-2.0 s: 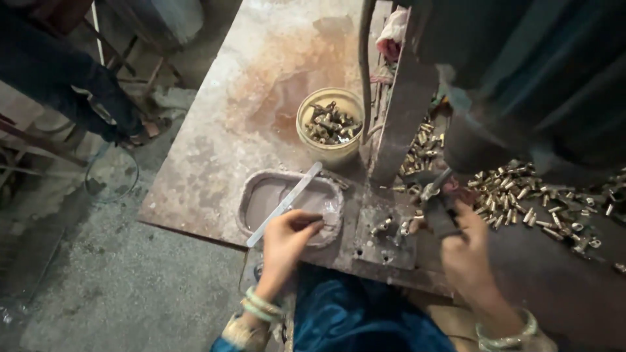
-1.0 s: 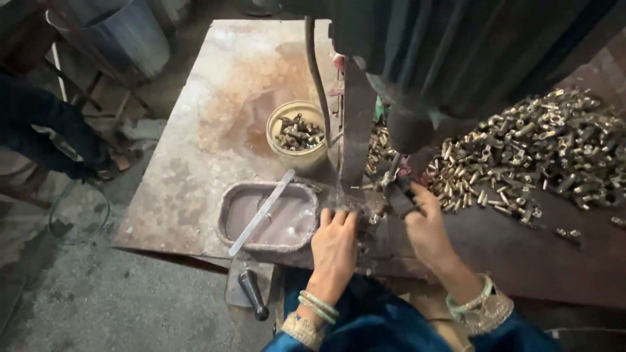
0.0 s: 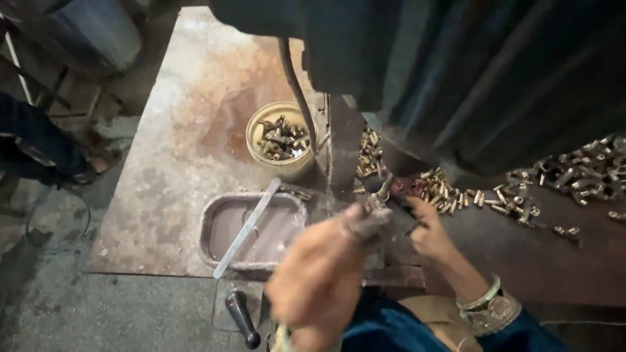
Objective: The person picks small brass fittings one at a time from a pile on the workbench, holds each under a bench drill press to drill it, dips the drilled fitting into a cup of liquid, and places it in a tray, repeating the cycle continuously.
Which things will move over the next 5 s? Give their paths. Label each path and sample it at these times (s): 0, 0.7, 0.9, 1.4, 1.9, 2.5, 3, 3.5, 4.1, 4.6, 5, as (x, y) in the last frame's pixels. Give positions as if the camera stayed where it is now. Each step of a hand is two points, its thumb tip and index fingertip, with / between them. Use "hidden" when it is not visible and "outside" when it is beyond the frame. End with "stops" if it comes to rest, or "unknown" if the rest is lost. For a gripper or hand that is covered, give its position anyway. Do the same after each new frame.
black clamp tool with red end: (399, 198) (383, 239) (379, 232) (396, 209) (382, 207) (388, 195) (399, 194) (391, 203) (388, 202) (390, 199) (387, 193)
small brass fitting: (379, 196) (308, 186) hidden hidden hidden hidden hidden hidden hidden hidden hidden
small brass fitting: hidden hidden hidden (390, 193) (355, 204) (365, 190) (376, 186) (381, 188) (381, 189) (378, 183) (376, 179)
small brass fitting: hidden hidden hidden hidden hidden (403, 244) (382, 213) (345, 224) (289, 239) (349, 262) (348, 260)
left hand: (366, 231)/(356, 203) (308, 224)/(309, 208) (329, 230)/(327, 216) (381, 207)/(372, 187) (430, 216)/(436, 200) (394, 259)/(393, 251) (410, 227)/(413, 227) (307, 256)/(312, 244) (284, 245)/(283, 237) (345, 276)/(342, 268) (348, 278)/(343, 270)
right hand: (404, 226)/(395, 200) (405, 265)/(377, 245) (401, 249)/(377, 225) (402, 223)/(400, 200) (393, 235)/(387, 203) (392, 217)/(384, 192) (400, 206)/(384, 192) (402, 224)/(404, 200) (391, 223)/(377, 200) (395, 210)/(393, 187) (392, 210)/(396, 184)

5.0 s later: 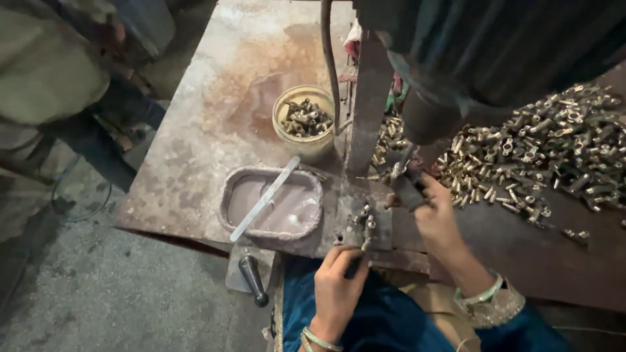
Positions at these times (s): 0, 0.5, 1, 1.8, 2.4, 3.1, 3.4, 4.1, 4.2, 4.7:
black clamp tool with red end: (408, 184) (406, 188) (404, 195) (404, 208) (393, 215) (404, 199) (398, 198) (411, 184) (412, 186) (418, 180)
small brass fitting: (397, 170) (396, 175) (394, 184) (387, 205) hidden hidden hidden hidden hidden hidden
small brass fitting: (364, 214) (364, 214) (357, 215) (360, 210) hidden hidden (366, 196) (377, 180) (378, 183) (389, 170)
small brass fitting: (367, 242) (367, 221) stops
small brass fitting: hidden hidden hidden hidden hidden hidden hidden (429, 273) (426, 277) (402, 256)
left hand: (366, 260)/(361, 252) (371, 243)/(364, 235) (364, 223)/(357, 209) (361, 222)/(361, 212) (340, 192)/(342, 175) (421, 238)/(413, 214) (436, 178)/(454, 170) (437, 268)/(443, 260) (427, 279)/(430, 267) (385, 251)/(392, 233)
right hand: (412, 201)/(417, 176) (408, 206)/(402, 183) (409, 212)/(413, 186) (406, 245)/(393, 222) (415, 240)/(393, 208) (409, 212)/(404, 200) (410, 219)/(406, 190) (407, 196)/(396, 179) (407, 194)/(394, 184) (413, 189)/(397, 172)

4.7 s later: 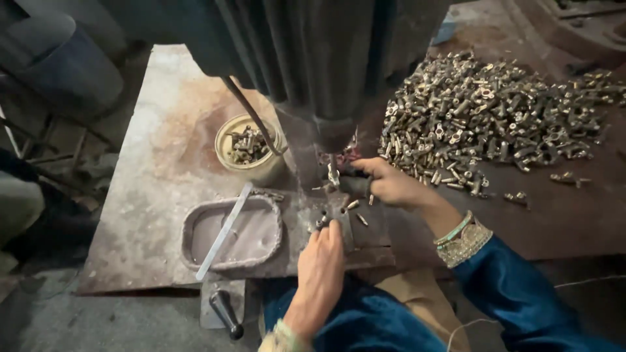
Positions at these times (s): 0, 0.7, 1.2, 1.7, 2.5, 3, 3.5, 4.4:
black clamp tool with red end: (351, 178) (348, 193) (351, 190) (347, 184) (342, 199) (341, 195) (348, 188) (350, 200)
small brass fitting: (333, 174) (337, 183) (341, 180) (336, 171) (324, 187) (326, 183) (332, 178) (334, 198)
small brass fitting: (322, 223) (322, 223) (322, 223) (322, 223) (312, 226) (306, 228) (307, 234) (300, 198)
small brass fitting: (360, 251) (332, 233) stops
left hand: (336, 250)/(339, 232) (273, 250)/(274, 241) (248, 243)/(248, 237) (302, 261)/(297, 253) (319, 242)/(314, 222) (305, 238)/(300, 223) (310, 244)/(303, 228) (302, 220)/(303, 200)
right hand: (347, 188)/(332, 175) (357, 206)/(351, 192) (359, 212)/(360, 188) (357, 207)/(360, 179) (347, 214)/(343, 190) (345, 219)/(335, 195) (347, 206)/(340, 189) (359, 236)/(350, 217)

